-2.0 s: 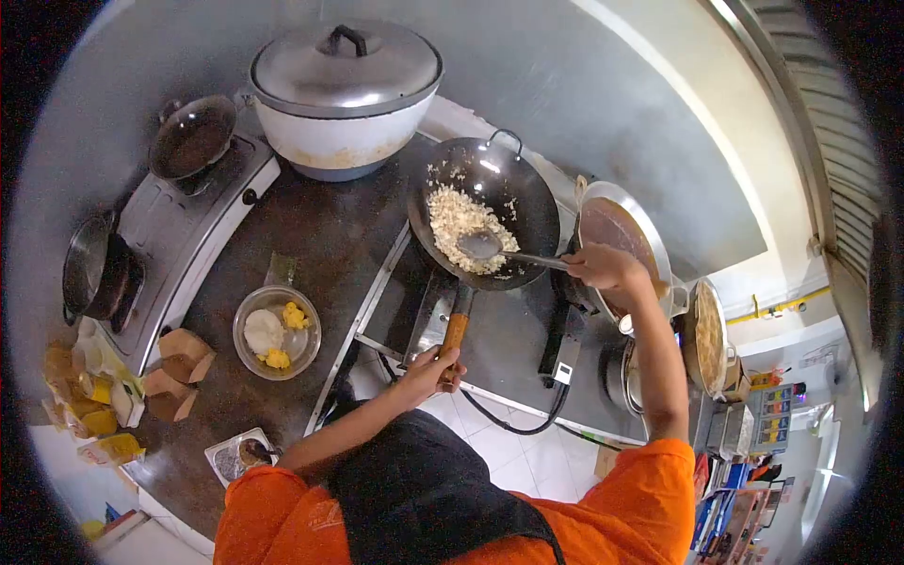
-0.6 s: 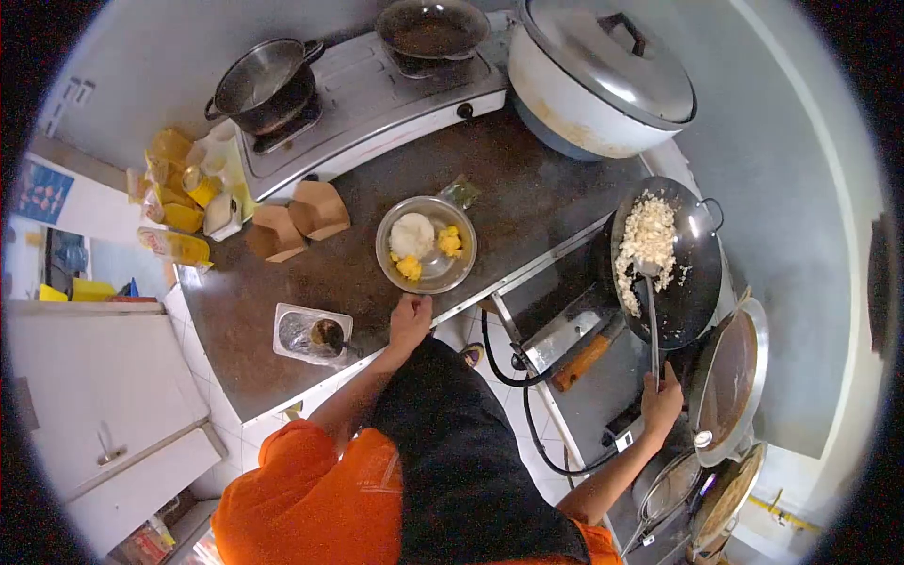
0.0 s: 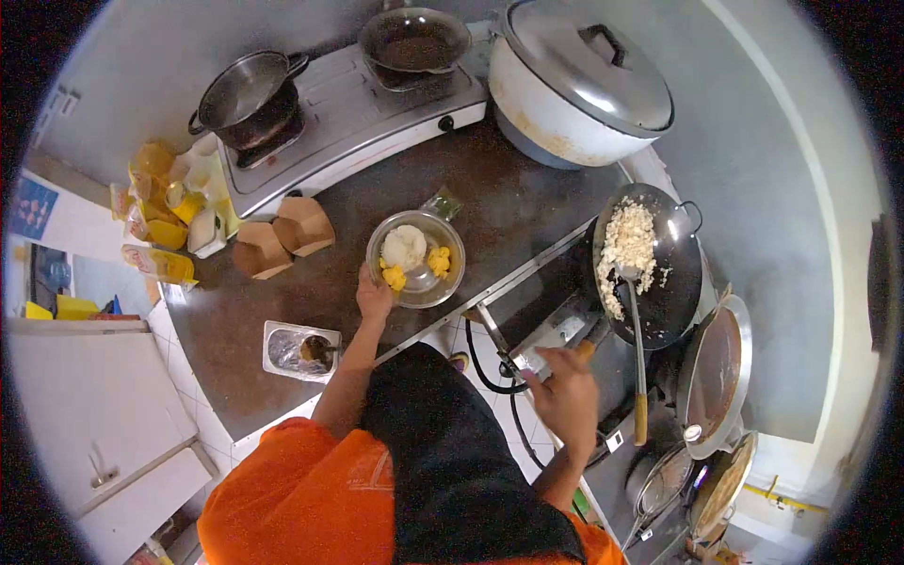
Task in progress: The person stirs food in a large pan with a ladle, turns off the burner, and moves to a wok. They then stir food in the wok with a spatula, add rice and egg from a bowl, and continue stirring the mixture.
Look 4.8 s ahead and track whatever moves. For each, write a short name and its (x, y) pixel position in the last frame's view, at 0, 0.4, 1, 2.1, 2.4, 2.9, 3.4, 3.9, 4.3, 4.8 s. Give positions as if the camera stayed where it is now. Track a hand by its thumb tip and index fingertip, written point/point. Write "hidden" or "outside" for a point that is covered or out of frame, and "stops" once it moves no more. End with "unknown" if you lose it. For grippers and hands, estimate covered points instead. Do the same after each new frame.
long metal spatula with wooden grip: (637, 343) (649, 337) (652, 344) (683, 355) (745, 356) (747, 339) (782, 304) (775, 241) (802, 334) (728, 343)
steel bowl of rice and egg: (415, 258) (417, 259) (421, 258) (509, 234) (628, 225) (655, 240) (658, 236) (649, 218) (647, 190) (435, 268)
clump of yellow scrambled egg: (439, 261) (441, 261) (442, 258) (524, 244) (635, 253) (656, 272) (723, 309) (741, 292) (749, 340) (749, 340)
left hand: (386, 278)/(370, 261) (404, 287)/(398, 271) (404, 285)/(397, 270) (466, 266)/(464, 244) (598, 236)/(605, 207) (635, 244)/(643, 218) (632, 238)/(643, 209) (626, 221)/(631, 191) (617, 193)/(612, 171) (398, 295)/(394, 273)
right hand: (535, 375)/(545, 356) (635, 378)/(658, 370) (638, 387)/(635, 379) (657, 421)/(650, 427) (736, 447)/(751, 427) (772, 423)/(778, 387) (805, 327)/(799, 305) (799, 248)/(799, 252) (820, 366)/(819, 359) (748, 390)/(751, 390)

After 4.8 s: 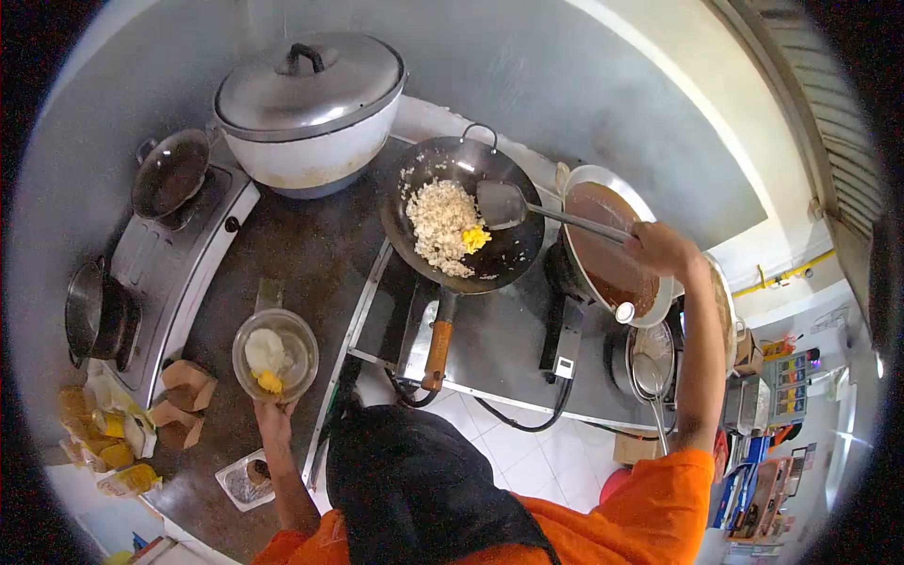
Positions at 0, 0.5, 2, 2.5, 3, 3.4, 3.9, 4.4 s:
long metal spatula with wooden grip: (576, 222) (543, 234) (528, 237) (544, 244) (578, 219) (531, 196) (513, 196) (535, 221)
clump of yellow scrambled egg: (475, 239) (428, 232) (426, 226) (434, 232) (446, 236) (418, 200) (460, 241) (472, 255)
left hand: (275, 392)/(264, 376) (284, 391)/(287, 393) (452, 360)/(448, 367) (452, 361)/(448, 367) (455, 353)/(452, 356) stops
right hand: (635, 244)/(641, 241) (610, 233)/(608, 230) (573, 238)/(559, 230) (585, 245)/(588, 243) (610, 209)/(622, 213) (570, 194)/(571, 196) (552, 194)/(571, 200) (571, 204)/(593, 204)

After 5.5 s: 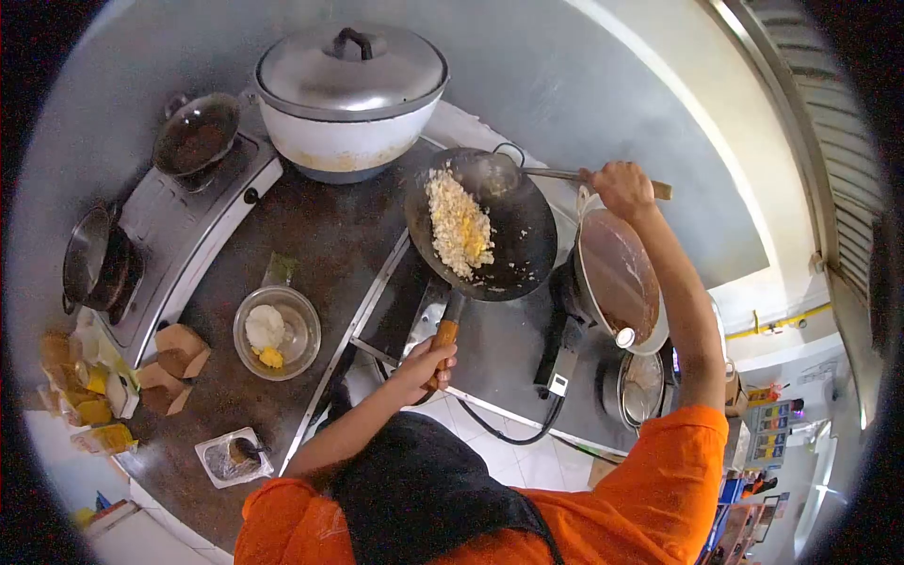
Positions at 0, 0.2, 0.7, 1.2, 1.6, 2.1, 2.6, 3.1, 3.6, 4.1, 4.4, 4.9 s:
long metal spatula with wooden grip: (562, 175) (543, 177) (592, 207) (542, 253) (537, 235) (541, 215) (553, 231) (574, 231) (565, 230) (549, 223) (556, 236) (563, 243)
clump of yellow scrambled egg: (475, 240) (475, 240) (475, 240) (471, 236) (478, 189) (470, 202) (451, 213) hidden hidden hidden hidden hidden
left hand: (455, 348)/(454, 345) (457, 349)/(455, 345) (472, 354)/(469, 352) (477, 352)/(469, 357) (471, 349)/(462, 352) (470, 350)/(461, 352) (472, 350)/(463, 353) (471, 349)/(463, 352) (470, 348)/(462, 351) (470, 348)/(462, 351) (469, 346)/(464, 351) (461, 350)/(459, 350)
right hand: (598, 184)/(591, 177) (596, 181)/(584, 174) (610, 196)/(626, 197) (588, 247)/(610, 253) (575, 233)/(582, 232) (574, 222)/(573, 216) (579, 230)/(586, 225) (592, 222)/(601, 219) (589, 232)/(605, 226) (581, 223)/(599, 227) (591, 228)/(611, 232) (586, 237)/(607, 237)

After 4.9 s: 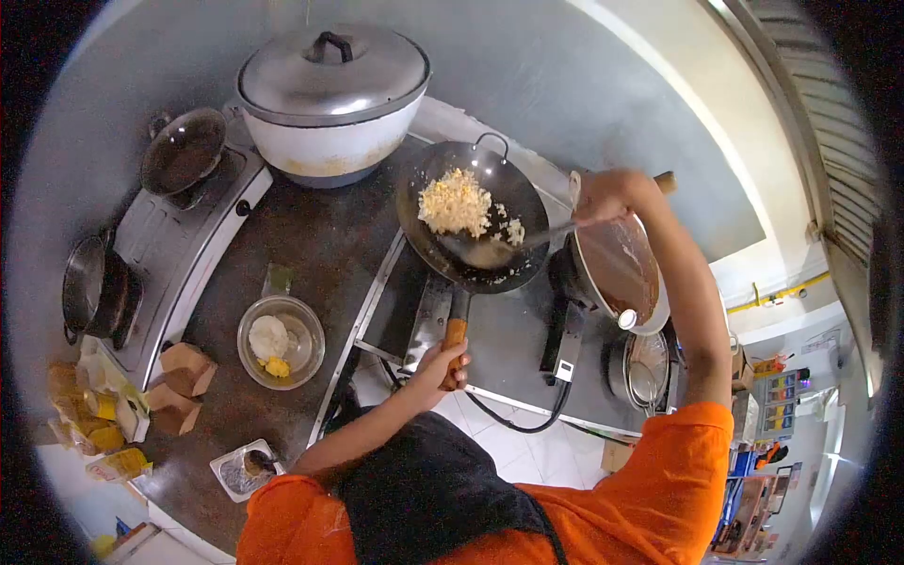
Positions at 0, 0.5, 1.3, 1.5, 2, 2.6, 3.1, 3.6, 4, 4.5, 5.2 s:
long metal spatula with wooden grip: (559, 230) (537, 209) (590, 208) (562, 220) (544, 255) (528, 264) (520, 266) (560, 253) (574, 228) (511, 228) (562, 225)
black wok with wooden handle: (473, 218) (477, 220) (483, 217) (482, 217) (490, 217) (497, 214) (491, 213) (493, 217) (476, 214) (460, 211) (475, 218)
left hand: (466, 345)/(464, 344) (469, 351)/(466, 349) (466, 348)/(464, 346) (465, 348)/(464, 346) (462, 348)/(465, 343) (478, 343)/(474, 341) (472, 342)/(471, 338) (473, 340)/(476, 342) (447, 332)/(451, 334) (444, 332)/(438, 336) (456, 336)/(461, 336)
right hand: (581, 223)/(603, 222) (570, 222)/(576, 216) (602, 194)/(604, 188) (583, 208)/(584, 202) (568, 277)/(571, 273) (545, 323)/(548, 297) (531, 341)/(540, 316) (587, 298)/(587, 280) (605, 208)/(614, 204) (553, 239)/(563, 247) (581, 223)/(584, 219)

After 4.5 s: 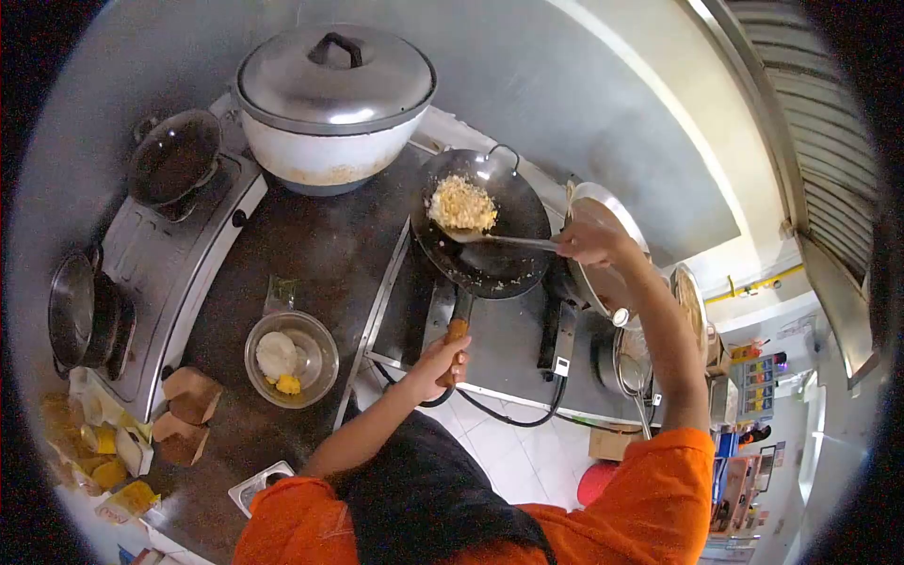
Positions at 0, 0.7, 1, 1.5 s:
long metal spatula with wooden grip: (528, 242) (571, 236) (569, 229) (560, 221)
black wok with wooden handle: (480, 225) (495, 232) (502, 234) (495, 226)
left hand: (469, 341)/(461, 345) (482, 344)/(484, 343) (490, 346)/(482, 349) (482, 343)/(483, 342)
right hand: (569, 252)/(576, 258) (589, 235)/(590, 231) (592, 228)/(589, 223) (589, 222)/(585, 216)

